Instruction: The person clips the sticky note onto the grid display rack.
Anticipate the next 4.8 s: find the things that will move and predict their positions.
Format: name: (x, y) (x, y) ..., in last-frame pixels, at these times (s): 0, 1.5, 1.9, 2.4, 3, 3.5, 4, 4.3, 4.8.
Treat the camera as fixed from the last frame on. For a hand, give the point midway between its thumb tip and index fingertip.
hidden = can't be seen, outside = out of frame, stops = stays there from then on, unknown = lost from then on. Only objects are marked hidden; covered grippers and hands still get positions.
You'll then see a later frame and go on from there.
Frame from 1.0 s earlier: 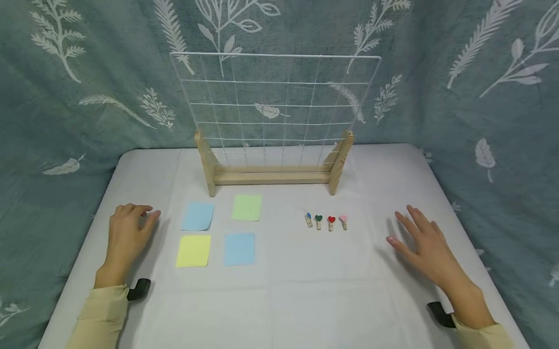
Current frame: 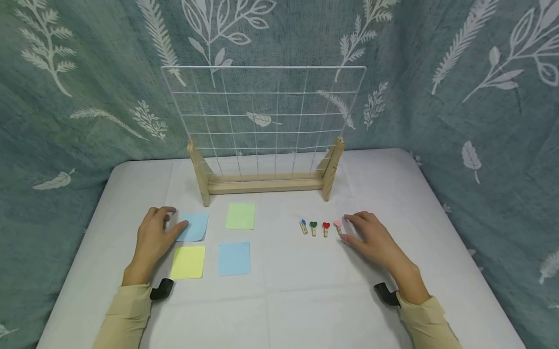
blue sticky note: (194, 228) (192, 227) (191, 229) (194, 222) (199, 210) (210, 201) (218, 192) (220, 190) (224, 181)
pink heart clothespin: (338, 226) (340, 229) (342, 230) (342, 231) (340, 234) (333, 232) (324, 230) (310, 226) (290, 212)
left hand: (191, 215) (199, 219) (192, 220) (191, 210) (196, 199) (207, 190) (214, 182) (217, 179) (223, 173)
right hand: (347, 224) (342, 227) (344, 229) (344, 228) (343, 231) (336, 230) (328, 228) (316, 224) (296, 210)

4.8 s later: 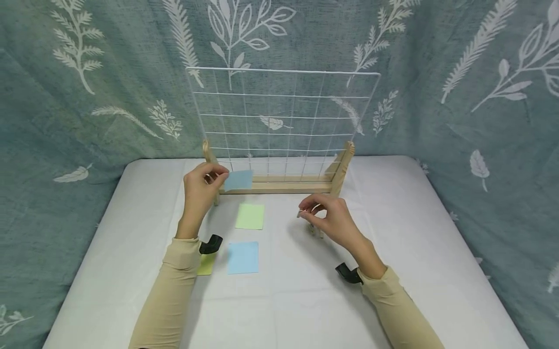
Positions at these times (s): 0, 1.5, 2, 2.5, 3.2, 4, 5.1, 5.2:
pink heart clothespin: (300, 212) (257, 169) (253, 164) (251, 162) (248, 162) stops
right hand: (306, 211) (265, 167) (260, 163) (258, 161) (255, 161) stops

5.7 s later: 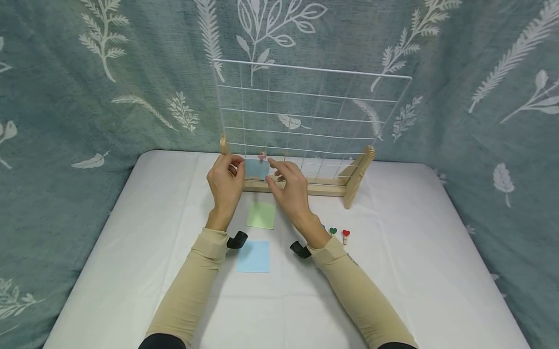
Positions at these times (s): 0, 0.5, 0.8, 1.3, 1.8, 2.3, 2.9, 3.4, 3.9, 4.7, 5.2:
left hand: (250, 161) (250, 163) (252, 167) (255, 180) (256, 194) (260, 201) (265, 207) stops
right hand: (275, 168) (278, 185) (284, 191) (304, 197) (317, 206) (337, 210) (348, 219) (347, 227) (347, 229) (352, 232) (354, 229)

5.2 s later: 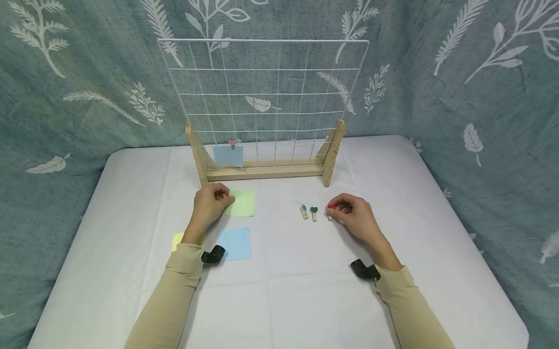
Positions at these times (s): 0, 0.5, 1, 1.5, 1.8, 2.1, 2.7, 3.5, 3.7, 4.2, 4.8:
green sticky note: (241, 204) (243, 196) (251, 187) (257, 178) (262, 172) (264, 169) (265, 161) stops
red heart clothespin: (331, 209) (330, 204) (321, 200) (311, 193) (301, 186) (295, 180) (287, 168) (273, 147) (272, 147) (269, 145) (264, 145)
left hand: (240, 196) (243, 187) (249, 179) (256, 171) (259, 166) (262, 162) (261, 155) stops
right hand: (333, 208) (333, 202) (329, 196) (319, 191) (310, 183) (304, 177) (294, 165) (281, 146) (279, 145) (275, 144) (270, 144)

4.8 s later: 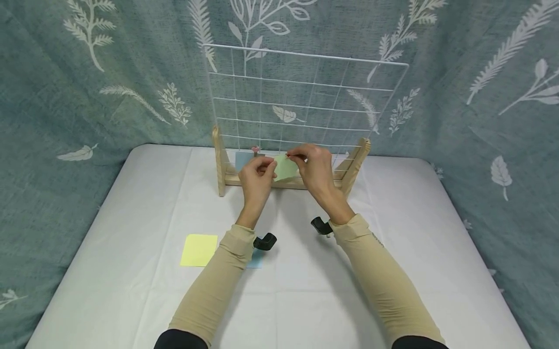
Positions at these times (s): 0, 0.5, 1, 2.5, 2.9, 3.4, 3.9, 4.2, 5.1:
left hand: (283, 162) (281, 161) (280, 161) (276, 182) (272, 188) (256, 198) (234, 213) (226, 217) (203, 237)
right hand: (295, 155) (296, 153) (301, 155) (317, 190) (324, 195) (331, 205) (339, 215) (341, 219) (342, 222)

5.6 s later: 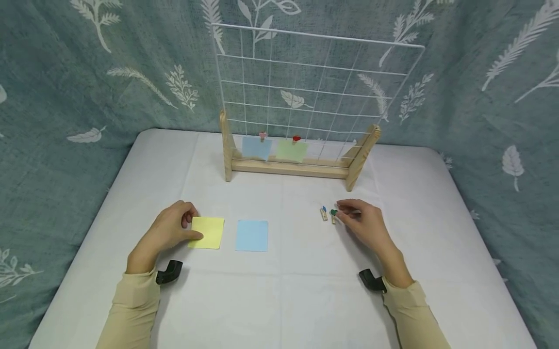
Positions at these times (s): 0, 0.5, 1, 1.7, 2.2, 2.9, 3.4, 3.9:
yellow sticky note: (206, 233) (209, 232) (212, 224) (218, 212) (226, 208) (249, 204) (271, 197) (287, 193)
green heart clothespin: (334, 215) (334, 214) (338, 215) (340, 209) (341, 206) (342, 196) (343, 190) (345, 189)
left hand: (208, 226) (206, 220) (206, 211) (209, 200) (218, 197) (240, 190) (262, 183) (277, 179)
right hand: (342, 207) (339, 212) (342, 213) (344, 208) (348, 203) (349, 193) (351, 187) (352, 185)

